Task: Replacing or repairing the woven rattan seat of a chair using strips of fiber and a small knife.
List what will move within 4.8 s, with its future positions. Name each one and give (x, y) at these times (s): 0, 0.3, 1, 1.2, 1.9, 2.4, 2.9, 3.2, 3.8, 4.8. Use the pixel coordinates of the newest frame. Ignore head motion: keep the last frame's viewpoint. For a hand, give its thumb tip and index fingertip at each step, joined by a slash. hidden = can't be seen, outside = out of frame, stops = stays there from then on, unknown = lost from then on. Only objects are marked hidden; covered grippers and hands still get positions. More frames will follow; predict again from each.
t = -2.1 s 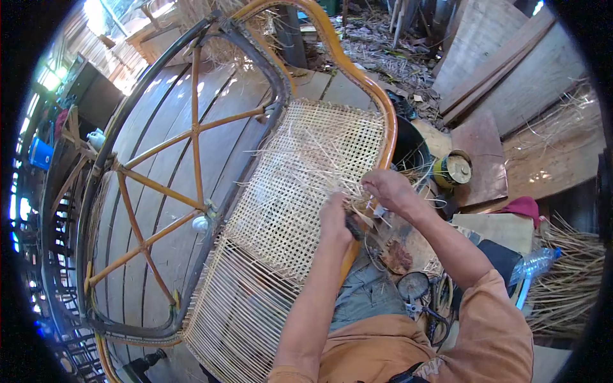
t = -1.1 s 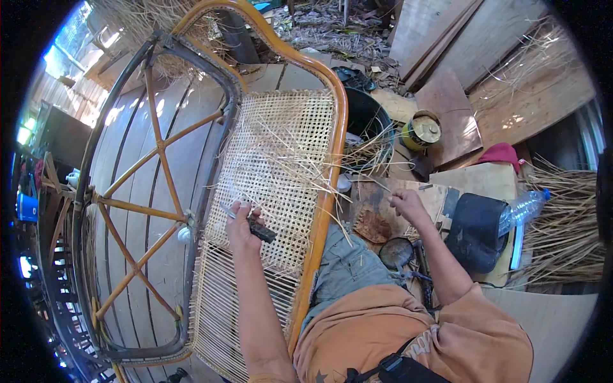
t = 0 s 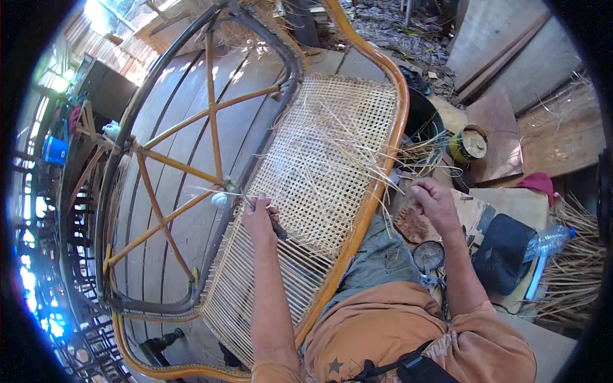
small knife with black handle: (272, 222) (268, 228) (283, 234) (299, 234) (316, 227) (319, 229) (331, 219) (329, 216) (333, 215) hidden
thin rattan strip: (321, 189) (277, 204) (265, 185) (283, 180) (299, 174) (305, 179) (319, 174) (320, 172) (324, 165) (366, 141)
left hand: (261, 194)/(263, 199) (254, 201)/(257, 205) (283, 208)/(283, 214) (301, 208)/(300, 210) (316, 200)/(319, 207) (320, 201)/(320, 208) (334, 194)/(335, 201) (332, 195)/(334, 199) (335, 189)/(338, 197) (356, 181)/(354, 199)
right hand: (414, 189)/(410, 190) (338, 215)/(340, 214) (360, 162)/(366, 155) (385, 144)/(392, 140) (366, 135)/(368, 136) (351, 125)/(358, 126) (346, 159)/(357, 158) (372, 110)/(376, 108) (352, 116)/(353, 114) (395, 88)/(390, 92)

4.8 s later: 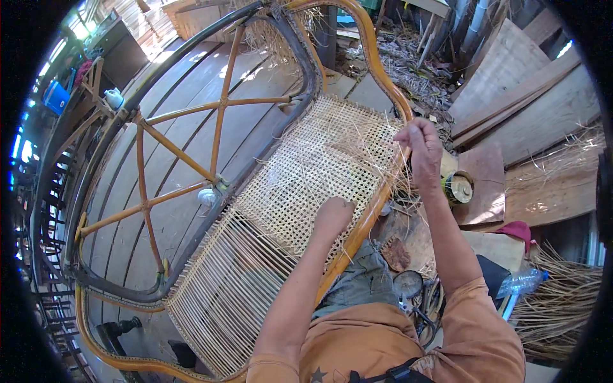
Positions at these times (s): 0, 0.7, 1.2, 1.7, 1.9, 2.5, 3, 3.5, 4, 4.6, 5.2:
small knife with black handle: hidden (305, 235) (257, 282) (277, 287) (281, 287) (270, 255) (263, 232) (262, 233) (261, 232) (264, 234) (311, 223)
thin rattan strip: (374, 168) (318, 227) (300, 252) (317, 234) (318, 238) (322, 243) (316, 232) (314, 232) (313, 231) (315, 233) (332, 225)
left hand: (353, 203)/(348, 219) (313, 244)/(309, 246) (259, 257)/(262, 258) (281, 263)/(284, 266) (286, 264)/(288, 265) (276, 264)/(276, 260) (271, 237)/(268, 238) (267, 238)/(263, 237) (264, 235)/(262, 231) (267, 238)/(263, 233) (320, 229)/(322, 228)
right hand: (413, 125)/(407, 127) (322, 234)/(316, 222) (344, 244)/(349, 243) (377, 201)/(377, 196) (384, 179)/(381, 167) (364, 229)/(360, 232) (366, 219)/(366, 221) (363, 218)/(367, 220) (364, 220)/(369, 220) (365, 220)/(369, 222) (350, 228)/(345, 219)

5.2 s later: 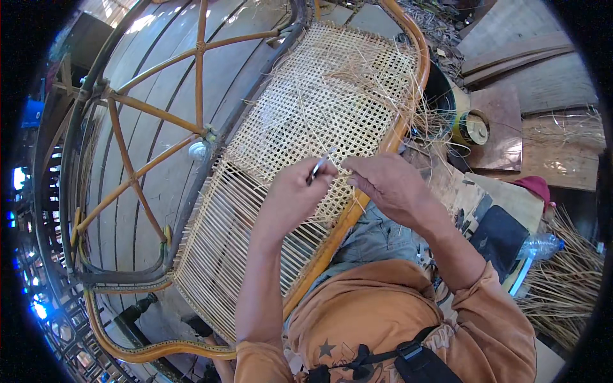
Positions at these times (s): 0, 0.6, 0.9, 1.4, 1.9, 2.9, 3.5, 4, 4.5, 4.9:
small knife with black handle: (314, 172) (396, 90) (392, 119) (334, 165) (314, 168) (323, 154) (318, 151) (308, 150) (296, 170) (300, 158)
thin rattan strip: (341, 173) (465, 144) (388, 174) (356, 163) (366, 169) (374, 168) (373, 169) (363, 168) (349, 173) (362, 172)
left hand: (326, 180)/(329, 177) (396, 101)/(387, 98) (392, 125)/(389, 121) (334, 174)/(319, 183) (341, 167)/(331, 167) (351, 164)/(348, 164) (348, 167)/(347, 165) (348, 168)/(338, 162) (331, 172)/(321, 170) (334, 168)/(333, 168)
right hand: (363, 177)/(357, 165) (533, 183)/(528, 173) (410, 193)/(402, 185) (371, 163)/(375, 162) (380, 168)/(385, 173) (375, 171)/(380, 176) (375, 171)/(379, 176) (369, 170)/(378, 170) (358, 175)/(364, 179) (369, 177)/(372, 175)

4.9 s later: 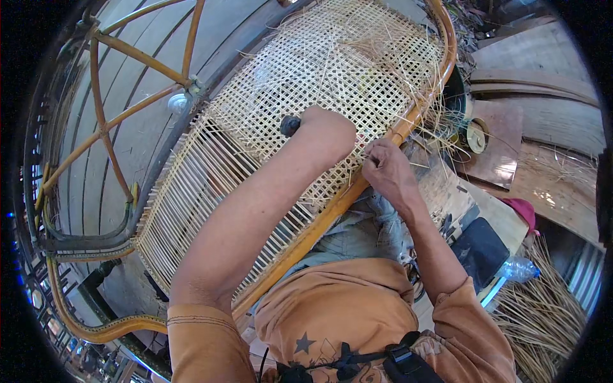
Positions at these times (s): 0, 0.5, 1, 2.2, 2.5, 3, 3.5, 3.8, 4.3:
small knife with black handle: (295, 126) (305, 122) (295, 128) (222, 143) (239, 136) (298, 125) (299, 123) (302, 125) (289, 123)
thin rattan strip: (362, 155) (361, 156) (358, 156) (320, 142) (329, 141) (355, 152) (354, 150) (358, 151) (346, 150)
left hand: (333, 145)/(331, 144) (341, 148)/(336, 146) (338, 151)/(332, 146) (288, 142)/(262, 142) (315, 143)/(291, 140) (331, 141)/(330, 140) (331, 146)/(333, 143) (331, 148)/(334, 146) (327, 144)/(325, 140)
right hand: (369, 162)/(372, 161) (368, 162)/(371, 157) (366, 159)/(368, 156) (363, 145)/(367, 142) (338, 146)/(343, 146) (354, 156)/(360, 158) (355, 160)/(361, 157) (355, 159)/(363, 160) (354, 154)/(358, 153)

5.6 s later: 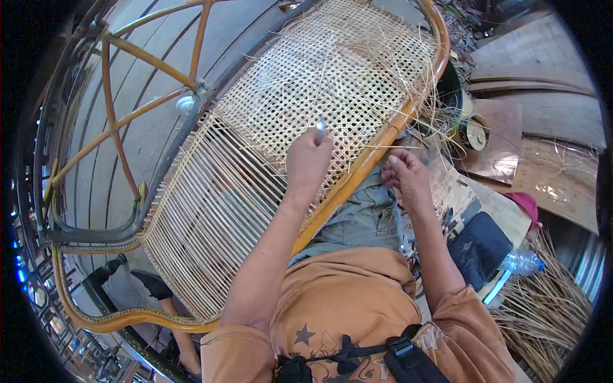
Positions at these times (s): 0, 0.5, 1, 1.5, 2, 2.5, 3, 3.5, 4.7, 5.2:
small knife with black handle: (319, 131) (283, 173) (282, 172) (285, 170) (305, 140) (319, 119) (296, 120) (286, 128) (280, 118) (235, 149)
thin rattan strip: (369, 146) (345, 147) (341, 146) (338, 147) (364, 148) (373, 151) (358, 149) (351, 151) (346, 140) (330, 136)
left hand: (331, 137)/(328, 140) (294, 149)/(292, 150) (294, 150)/(290, 150) (296, 147)/(295, 148) (336, 139)/(325, 141) (350, 135)/(346, 136) (338, 138)/(325, 131) (331, 139)/(325, 137) (327, 134)/(318, 130) (304, 143)/(283, 145)
right hand: (392, 156)/(387, 155) (394, 143)/(390, 143) (396, 142)/(394, 143) (417, 137)/(413, 141) (388, 157)/(390, 160) (378, 153)/(385, 157) (371, 149)/(379, 150) (364, 147)/(369, 151) (360, 149)/(362, 145) (351, 134)/(354, 133)

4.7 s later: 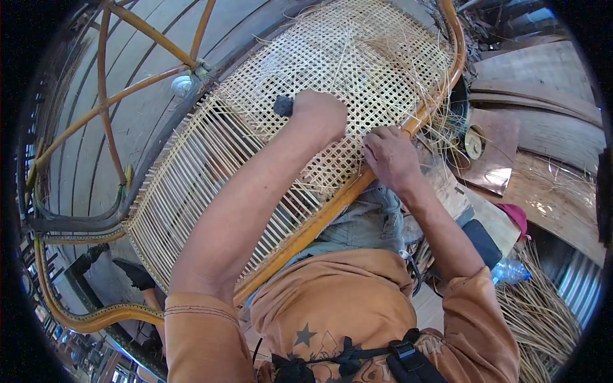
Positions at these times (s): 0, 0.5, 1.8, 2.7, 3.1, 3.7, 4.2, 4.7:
small knife with black handle: (288, 107) (238, 137) (281, 117) (251, 170) (320, 151) (327, 131) (289, 131) (258, 133)
thin rattan strip: (355, 138) (342, 132) (350, 141) (341, 104) (368, 143) (366, 146) (341, 146) (326, 143)
left hand: (337, 129)/(327, 124) (315, 137)/(290, 137) (338, 137)/(320, 130) (314, 149)/(296, 153) (345, 147)/(329, 141) (336, 144)/(313, 146) (296, 142)/(275, 145) (265, 144)/(252, 145)
right hand: (369, 148)/(371, 144) (363, 133)/(365, 132) (363, 145)/(366, 143) (381, 80)/(378, 78) (395, 145)/(399, 141) (398, 150)/(401, 149) (377, 147)/(383, 148) (391, 142)/(393, 141)

